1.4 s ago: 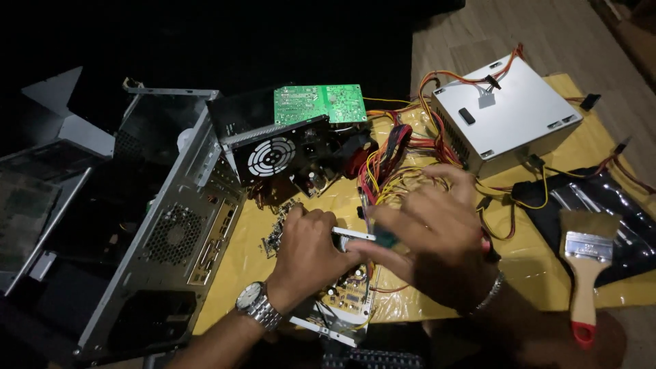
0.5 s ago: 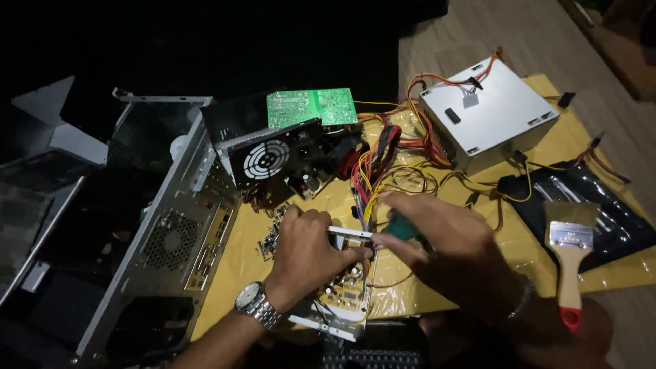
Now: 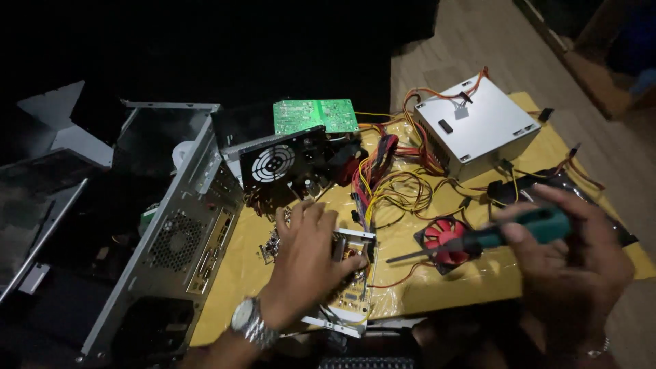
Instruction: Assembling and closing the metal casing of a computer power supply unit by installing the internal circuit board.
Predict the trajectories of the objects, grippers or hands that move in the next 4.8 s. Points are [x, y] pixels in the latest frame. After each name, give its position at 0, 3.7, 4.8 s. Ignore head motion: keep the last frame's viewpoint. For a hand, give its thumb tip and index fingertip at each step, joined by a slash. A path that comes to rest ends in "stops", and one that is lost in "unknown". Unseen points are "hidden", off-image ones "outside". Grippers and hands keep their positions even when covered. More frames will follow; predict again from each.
green-handled screwdriver: [497, 236] hidden [461, 248]
open power supply casing with yellow circuit board: [339, 281] [299, 279] [323, 272]
left hand: [368, 261]/[341, 223] [300, 321]/[294, 310] [308, 281]/[304, 266]

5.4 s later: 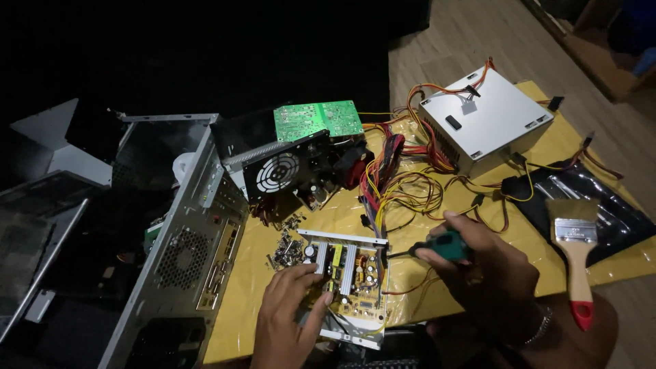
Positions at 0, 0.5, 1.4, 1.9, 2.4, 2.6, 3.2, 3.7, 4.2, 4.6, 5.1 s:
green-handled screwdriver: [435, 247] [420, 246] [381, 234] [368, 237] [365, 236] [372, 231] [374, 236] [390, 231] [386, 234] [369, 231] [362, 234]
left hand: [327, 295]/[321, 278] [327, 294]/[322, 277] [377, 279]/[359, 237] [386, 254]/[385, 252] [382, 247]/[371, 253] [380, 246]/[367, 253] [388, 249]/[383, 258] [384, 248]/[380, 257] [385, 246]/[391, 241] [384, 252]/[380, 258] [380, 246]/[362, 259]
right hand: [421, 254]/[449, 218] [404, 263]/[425, 219] [375, 245]/[369, 209] [373, 248]/[365, 214] [363, 247]/[355, 216] [365, 243]/[353, 213] [361, 246]/[360, 210] [363, 240]/[367, 212] [363, 250]/[362, 222] [364, 242]/[359, 201] [360, 238]/[347, 210]

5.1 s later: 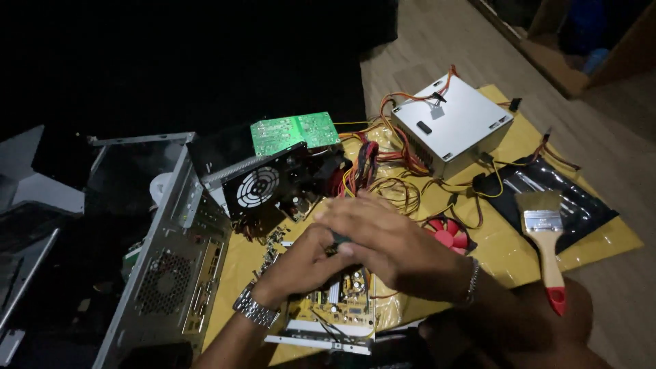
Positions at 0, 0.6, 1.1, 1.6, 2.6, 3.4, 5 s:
green-handled screwdriver: [339, 240] [348, 236] [353, 229] [367, 235] [536, 267] [465, 319] [427, 306]
left hand: [360, 250]/[343, 264] [358, 255]/[359, 235] [370, 250]/[368, 239] [363, 255]/[368, 254] [297, 348]/[284, 313] [305, 346]/[297, 319] [297, 358]/[299, 341]
right hand: [338, 244]/[323, 217] [353, 252]/[335, 223] [344, 243]/[340, 213] [344, 248]/[349, 222] [519, 251]/[527, 247] [432, 318]/[429, 284] [405, 292]/[405, 307]

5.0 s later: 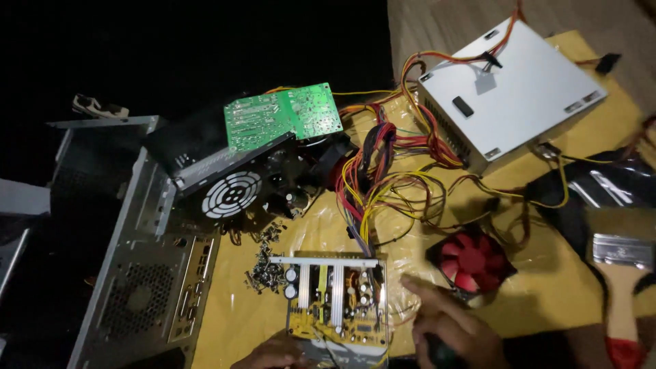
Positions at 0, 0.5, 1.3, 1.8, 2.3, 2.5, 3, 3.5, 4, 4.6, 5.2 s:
green-handled screwdriver: [443, 353] [461, 352] [496, 349] [491, 338] [477, 269] [487, 267] [537, 272] hidden hidden outside hidden
open power supply casing with yellow circuit board: [334, 305] [342, 310] [341, 307] [309, 360] [314, 350] [316, 337] [322, 315] [319, 319] [320, 322] [320, 322] [332, 317]
red cooling fan with black frame: [472, 263] [472, 263] [458, 282] [428, 273] [437, 253] [445, 256] [472, 267] [520, 197] [407, 298] [349, 316] [353, 330]
left hand: outside/[295, 355] outside/[337, 362] [320, 368]/[330, 358] outside/[298, 368] outside/[374, 356] outside/[386, 353] [365, 346]/[393, 332] [365, 352]/[389, 338] outside/[328, 334] outside/[303, 335] outside/[330, 353]

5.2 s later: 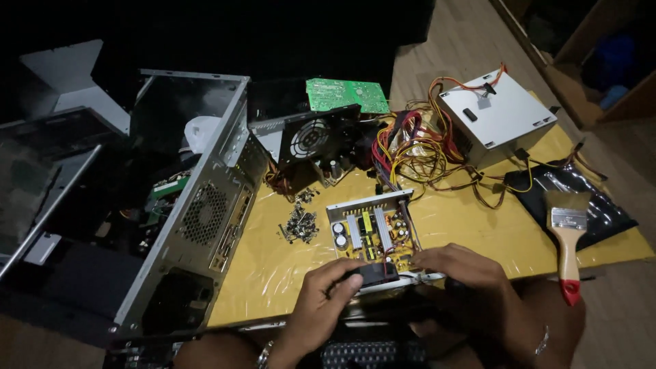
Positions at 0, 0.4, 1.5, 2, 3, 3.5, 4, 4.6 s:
green-handled screwdriver: hidden hidden [502, 236] [520, 224] hidden hidden hidden [516, 245]
open power supply casing with yellow circuit board: [375, 241] [380, 242] [406, 247] [410, 239] [433, 241] [432, 244] [425, 246] [411, 239]
red cooling fan with black frame: [375, 274] [378, 267] hidden hidden [395, 237] stops
left hand: [358, 278]/[372, 267] [360, 266]/[369, 260] [437, 249]/[424, 246] [432, 222]/[414, 220] [286, 254]/[286, 245] [309, 252]/[307, 241] [315, 240]/[314, 226] [312, 226]/[318, 229]
right hand: [421, 296]/[416, 268] [425, 313]/[458, 277] [450, 243]/[458, 220] [473, 220]/[470, 199] [485, 235]/[495, 249] [489, 238]/[493, 241] [480, 245]/[492, 236] [465, 231]/[480, 227]

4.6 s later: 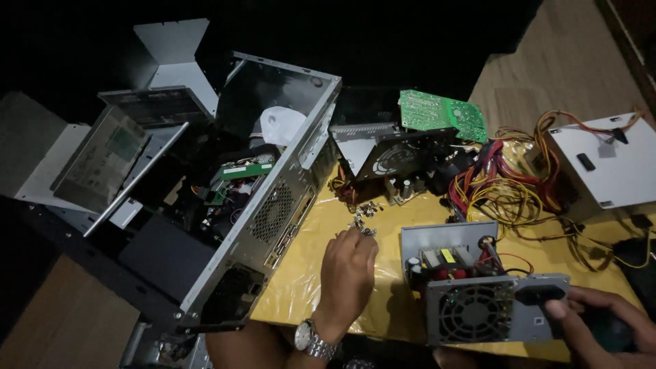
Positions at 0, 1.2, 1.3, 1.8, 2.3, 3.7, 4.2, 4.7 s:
green-handled screwdriver: [612, 333] [601, 324] [601, 324] [586, 314] [622, 324] [584, 361] [585, 366] outside
open power supply casing with yellow circuit board: [474, 285] [472, 282] [472, 281] [482, 282] [513, 288] [546, 280] [546, 280] [511, 277]
small screw: hidden [396, 286] [397, 287] hidden hidden [561, 279] [567, 295] [547, 264]
left hand: [369, 247]/[374, 250] [391, 280]/[397, 281] [393, 283]/[399, 282] [500, 334]/[500, 331] [561, 287]/[565, 291] [557, 266]/[553, 274] [566, 281]/[560, 289] [570, 294]/[567, 268]
right hand: [546, 297]/[564, 295] [546, 290]/[555, 291] [544, 290]/[555, 289] [538, 289]/[547, 284] [592, 308]/[591, 275] outside/[615, 354] outside/[584, 354] outside

